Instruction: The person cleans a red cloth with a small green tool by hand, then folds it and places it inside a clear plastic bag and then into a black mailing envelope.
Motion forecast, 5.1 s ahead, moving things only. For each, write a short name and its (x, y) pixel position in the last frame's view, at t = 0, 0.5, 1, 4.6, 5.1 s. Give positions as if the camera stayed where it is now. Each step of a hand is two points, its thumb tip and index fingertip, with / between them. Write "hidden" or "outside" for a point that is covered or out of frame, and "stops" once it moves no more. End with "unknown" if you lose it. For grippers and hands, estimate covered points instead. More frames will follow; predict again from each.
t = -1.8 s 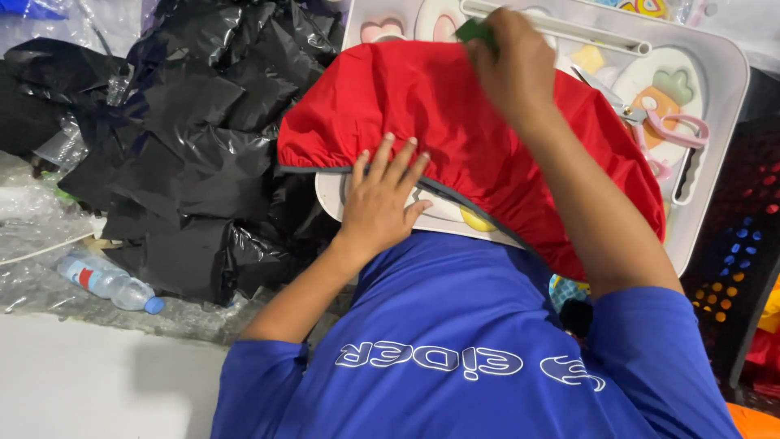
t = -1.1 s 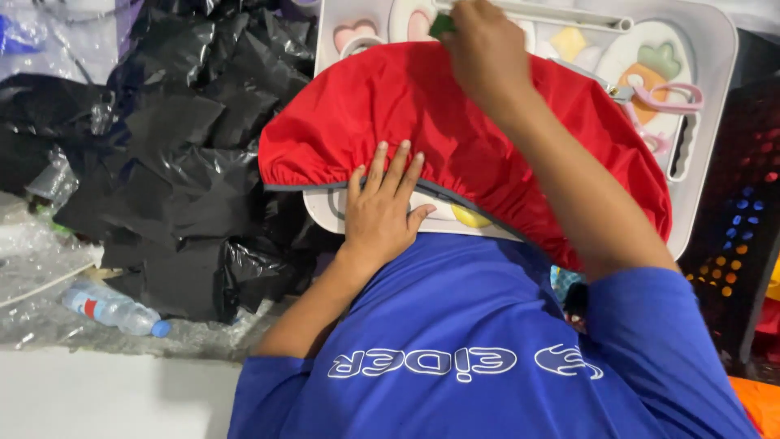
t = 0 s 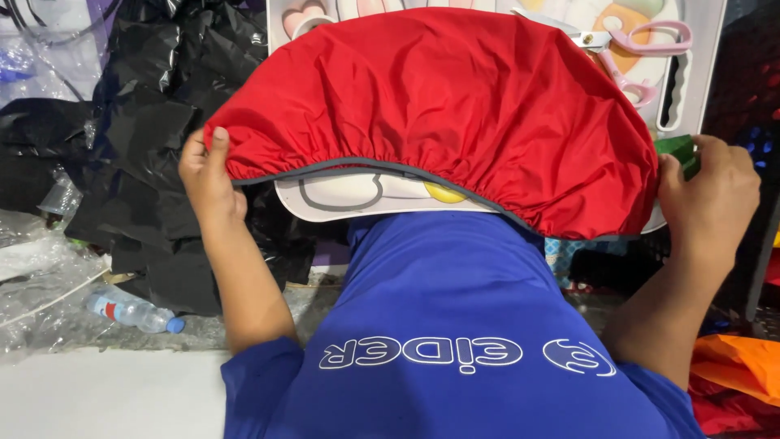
red cloth with gray elastic trim: (439, 104) (414, 104) (369, 111) (511, 49) (428, 71)
small green sponge: (676, 154) (661, 157) stops
left hand: (220, 133)/(223, 128) (189, 149)/(150, 120) (77, 139)/(71, 111) (341, 181)/(326, 145) (322, 158)/(330, 154)
right hand: (671, 162)/(700, 140) (574, 240)/(617, 194) (573, 223)/(568, 190) (756, 14)/(700, 55) (352, 205)/(334, 197)

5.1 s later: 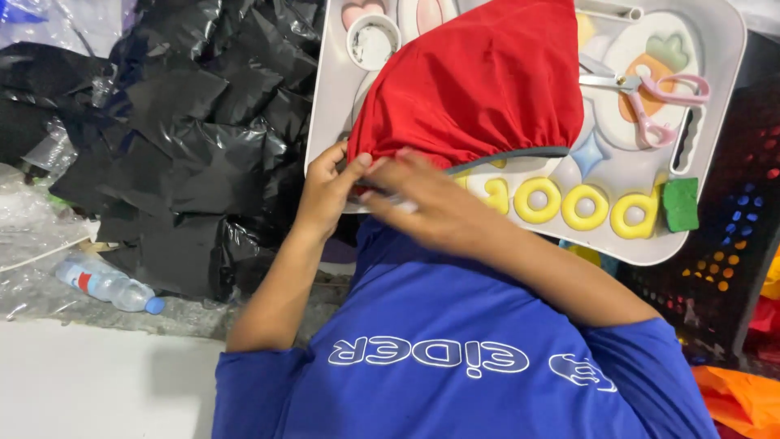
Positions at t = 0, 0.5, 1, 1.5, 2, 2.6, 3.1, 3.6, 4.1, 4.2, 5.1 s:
red cloth with gray elastic trim: (481, 88) (456, 101) (441, 100) (437, 99) (434, 101) (431, 112) (423, 110) (433, 110) (424, 113) (425, 115) (464, 125)
small green sponge: (680, 204) (680, 204) (680, 204) (680, 188) (518, 147) (472, 28) (441, 57) (567, 102) (478, 177) (414, 202) (607, 216)
left hand: (359, 152)/(366, 150) (325, 145)/(325, 110) (456, 199)/(479, 157) (478, 206)/(502, 169) (461, 212)/(480, 177) (462, 220)/(480, 179) (463, 221)/(481, 180) (331, 130)/(289, 107) (306, 138)/(303, 151) (320, 134)/(313, 151) (467, 218)/(510, 179)
right hand: (389, 200)/(373, 190) (518, 156)/(519, 115) (526, 68)/(542, 22) (660, 190)/(678, 173) (526, 160)/(516, 150) (471, 52)/(462, 40) (452, 84)/(441, 73) (564, 105)/(560, 93) (441, 175)/(457, 138) (379, 216)/(394, 154) (603, 188)/(627, 178)

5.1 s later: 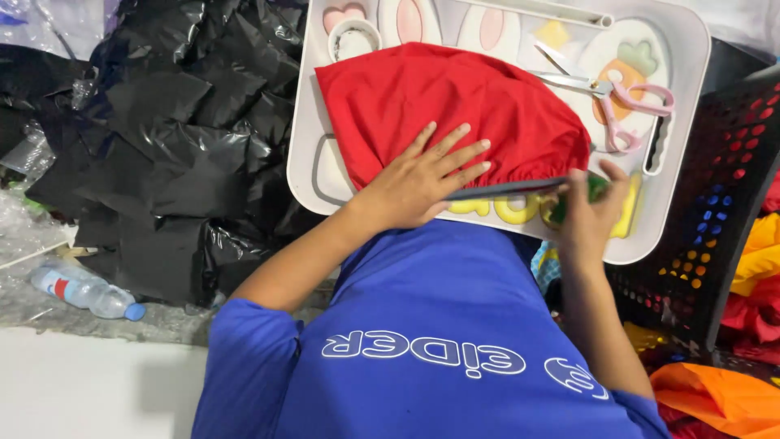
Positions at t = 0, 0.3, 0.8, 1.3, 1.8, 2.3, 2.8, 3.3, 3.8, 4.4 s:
red cloth with gray elastic trim: (445, 116) (452, 117) (446, 114) (444, 112) (455, 131) (460, 115) (464, 121) (460, 114) (429, 114) (414, 122)
small green sponge: (583, 195) (625, 165) (492, 138) (427, 121) (380, 39) (601, 100) (636, 198) (635, 189) stops
left hand: (450, 206)/(490, 164) (463, 215)/(490, 174) (458, 215)/(467, 172) (440, 218)/(450, 178) (441, 227)/(451, 187) (449, 212)/(464, 166) (518, 200)/(541, 148) (507, 203)/(520, 160) (468, 174)/(481, 142) (471, 121)/(501, 94)
right hand: (578, 172)/(601, 162) (604, 170)/(616, 150) (506, 149)/(491, 106) (449, 108)/(437, 97) (391, 57)/(397, 43) (606, 118)/(616, 80) (636, 175)/(662, 158) (548, 140)/(590, 119) (502, 132)/(520, 111) (435, 188)/(431, 162)

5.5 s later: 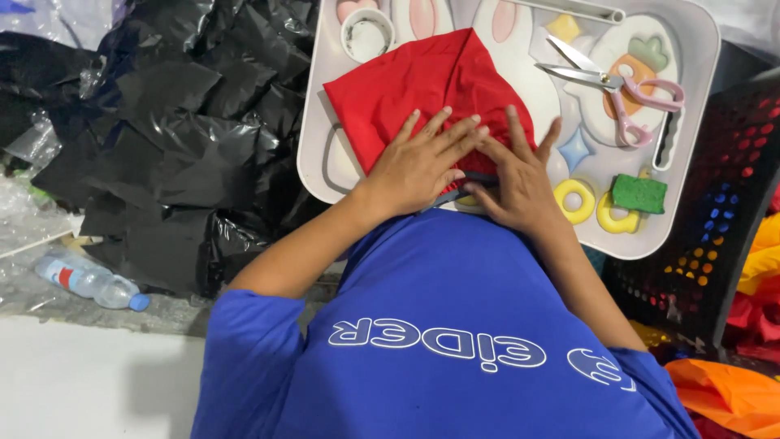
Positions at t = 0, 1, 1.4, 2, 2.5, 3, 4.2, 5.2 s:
red cloth with gray elastic trim: (427, 110) (442, 110) (409, 124) (394, 138) (397, 147) (393, 140) (426, 112) (436, 99)
left hand: (463, 173)/(482, 128) (426, 146)/(417, 118) (372, 139)/(373, 103) (352, 102)/(353, 83) (388, 67)/(384, 39) (368, 57)/(366, 54) (438, 200)/(442, 149) (401, 89)/(396, 110)
right hand: (464, 184)/(477, 137) (492, 153)/(526, 109) (424, 188)/(403, 167) (440, 220)/(405, 186) (425, 237)/(406, 187) (438, 217)/(414, 187) (462, 195)/(455, 153) (463, 78)/(465, 62)

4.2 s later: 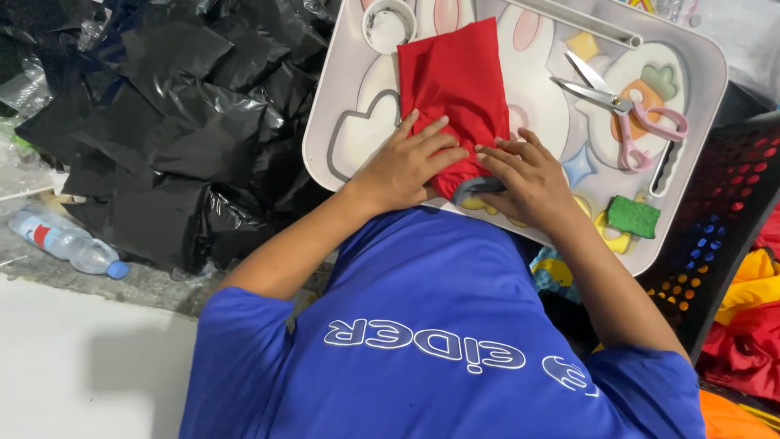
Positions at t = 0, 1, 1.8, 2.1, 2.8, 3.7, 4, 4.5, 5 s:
red cloth with gray elastic trim: (455, 107) (468, 96) (466, 98) (464, 105) (468, 105) (496, 98) (487, 86) (464, 65) (466, 60)
left hand: (448, 198)/(463, 148) (436, 79)/(426, 99) (432, 76)/(424, 56) (449, 145)/(457, 59) (439, 152)/(459, 60) (467, 118)/(451, 25) (462, 117)/(460, 57) (476, 93)/(477, 15) (487, 108)/(499, 44)
right hand: (474, 197)/(477, 153) (499, 81)/(504, 66) (462, 151)/(459, 90) (464, 160)/(464, 84) (490, 137)/(486, 82) (515, 93)/(566, 58) (523, 86)/(555, 79) (449, 108)/(460, 61) (467, 108)/(489, 58)

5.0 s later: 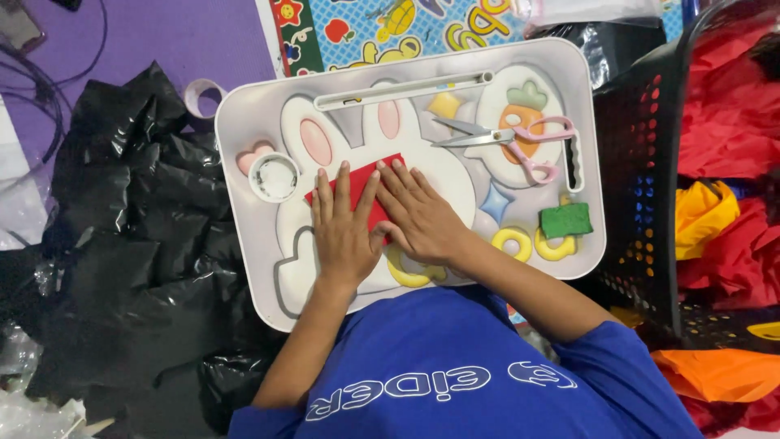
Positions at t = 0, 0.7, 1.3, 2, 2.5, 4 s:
red cloth with gray elastic trim: (360, 198) (382, 197) (381, 210) (379, 208) (377, 213) (405, 211)
clear plastic bag: hidden hidden hidden outside outside (433, 182)
left hand: (396, 229)/(376, 171) (392, 212)/(385, 171) (391, 230)/(387, 185) (390, 224)/(384, 184) (391, 228)/(382, 191) (419, 245)/(349, 201)
right hand: (383, 227)/(375, 179) outside (578, 1)/(590, 10) outside outside (482, 135)/(484, 128)

